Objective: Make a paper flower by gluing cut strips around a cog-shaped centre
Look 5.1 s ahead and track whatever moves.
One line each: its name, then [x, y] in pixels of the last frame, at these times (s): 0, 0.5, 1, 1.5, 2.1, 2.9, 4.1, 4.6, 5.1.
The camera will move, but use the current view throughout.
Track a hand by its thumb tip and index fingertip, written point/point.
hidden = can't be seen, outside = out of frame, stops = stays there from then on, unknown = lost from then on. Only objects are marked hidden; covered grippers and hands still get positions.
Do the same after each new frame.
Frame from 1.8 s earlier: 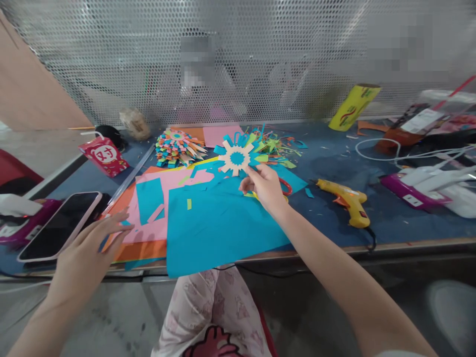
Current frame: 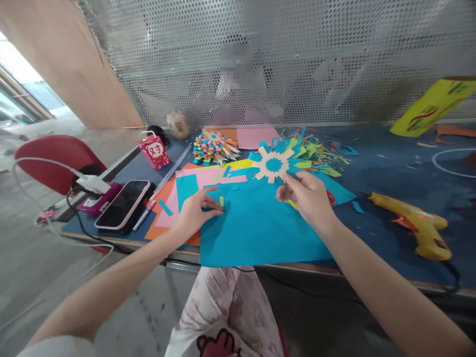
paper flower with cog-shaped centre: [274, 165] [297, 154] [273, 171] [271, 169] [254, 188] [250, 196] [256, 199] [258, 198] [268, 179]
left hand: [224, 211]/[220, 190] [220, 173]/[213, 155] [319, 134]/[332, 130] [275, 111]/[284, 96] [246, 159]/[245, 163] [239, 169]/[244, 173] [231, 154]/[249, 168] [221, 152]/[239, 163] [232, 167]/[234, 150]
right hand: [279, 173]/[289, 182] [296, 163]/[305, 175] [274, 175]/[289, 181] [273, 175]/[282, 178] [268, 191]/[277, 196] [264, 192]/[274, 201] [265, 193]/[261, 176] [268, 192]/[264, 174] [279, 174]/[282, 164]

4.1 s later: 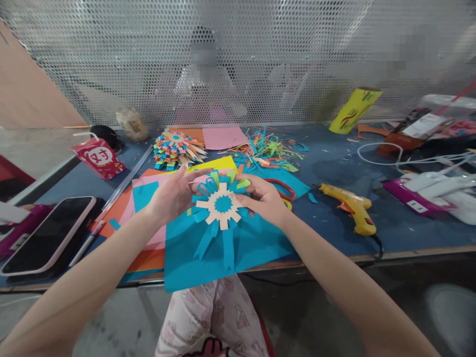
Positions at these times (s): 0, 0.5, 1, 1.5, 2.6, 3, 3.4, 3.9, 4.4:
paper flower with cog-shaped centre: [223, 204] [225, 202] [234, 181] [233, 183] stops
left hand: [191, 158]/[214, 171] [180, 156]/[203, 166] [192, 173]/[195, 153] [195, 190]/[201, 161] [210, 217]/[217, 179] [212, 222]/[218, 179] [211, 227]/[217, 178] [213, 221]/[222, 193] [233, 245]/[222, 245]
right hand: [231, 197]/[227, 178] [234, 195]/[229, 177] [244, 175]/[247, 164] [240, 178]/[244, 172] [240, 179]/[243, 177] stops

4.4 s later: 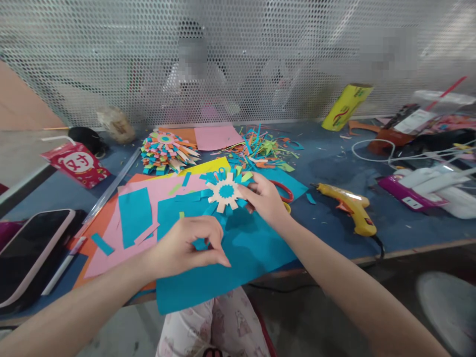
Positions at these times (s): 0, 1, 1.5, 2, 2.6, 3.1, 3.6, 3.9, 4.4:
paper flower with cog-shaped centre: [226, 191] [242, 179] [255, 194] [237, 206] [237, 209] [237, 205] [225, 222] [225, 223] [217, 224]
left hand: [231, 263]/[219, 263] [230, 257]/[230, 253] [194, 201]/[191, 179] [172, 190]/[185, 167] [186, 218]/[189, 191] [145, 174]/[155, 169] [214, 165]/[216, 165] [227, 128]/[227, 114] [169, 186]/[176, 176]
right hand: [235, 184]/[239, 183] [252, 175]/[256, 172] [258, 179]/[254, 172] [240, 192]/[235, 186] [238, 195]/[236, 190] [239, 194]/[243, 191] [227, 207]/[228, 205] [225, 209]/[225, 209] [220, 208]/[236, 210]

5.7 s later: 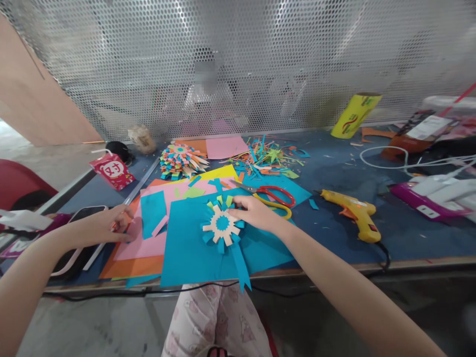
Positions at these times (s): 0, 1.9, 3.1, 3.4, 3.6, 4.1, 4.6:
light green paper piece: [193, 192] [193, 192] [193, 192] [193, 192] [190, 188] [180, 179] [180, 183]
right hand: [225, 209]/[238, 212] [226, 216]/[238, 216] [230, 209]/[220, 199] [212, 200]/[201, 189] [197, 194]/[190, 182] [202, 177]/[198, 177] [275, 204]/[272, 199]

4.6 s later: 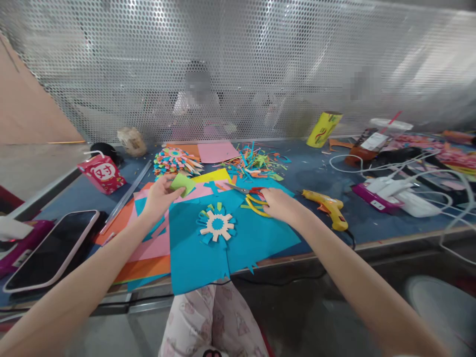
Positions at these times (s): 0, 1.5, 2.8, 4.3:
red and yellow handled scissors: [254, 197] [226, 194] [228, 196] [227, 199]
light green paper piece: [183, 184] [189, 167] [194, 171] [180, 168]
left hand: [187, 190]/[181, 179] [189, 173]/[176, 175] [194, 177]/[182, 179] [184, 168]/[174, 178]
right hand: [266, 204]/[263, 200] [215, 200]/[227, 195] [217, 203]/[234, 197] [221, 208]/[235, 200]

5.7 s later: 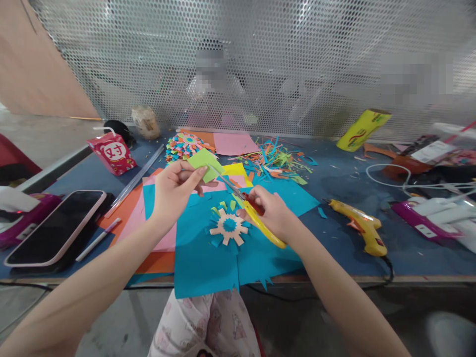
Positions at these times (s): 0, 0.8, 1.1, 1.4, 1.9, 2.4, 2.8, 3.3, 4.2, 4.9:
light green paper piece: [205, 165] [210, 168] [217, 174] [216, 174] [220, 177] [196, 163] [198, 158] [203, 162] [208, 166] [212, 169]
left hand: [212, 166]/[197, 176] [218, 170]/[201, 180] [223, 175]/[206, 184] [223, 176]/[207, 185] [226, 179]/[210, 185] [203, 162]/[193, 174] [202, 164]/[199, 170] [203, 168]/[203, 176] [209, 171]/[207, 180] [211, 174]/[209, 184]

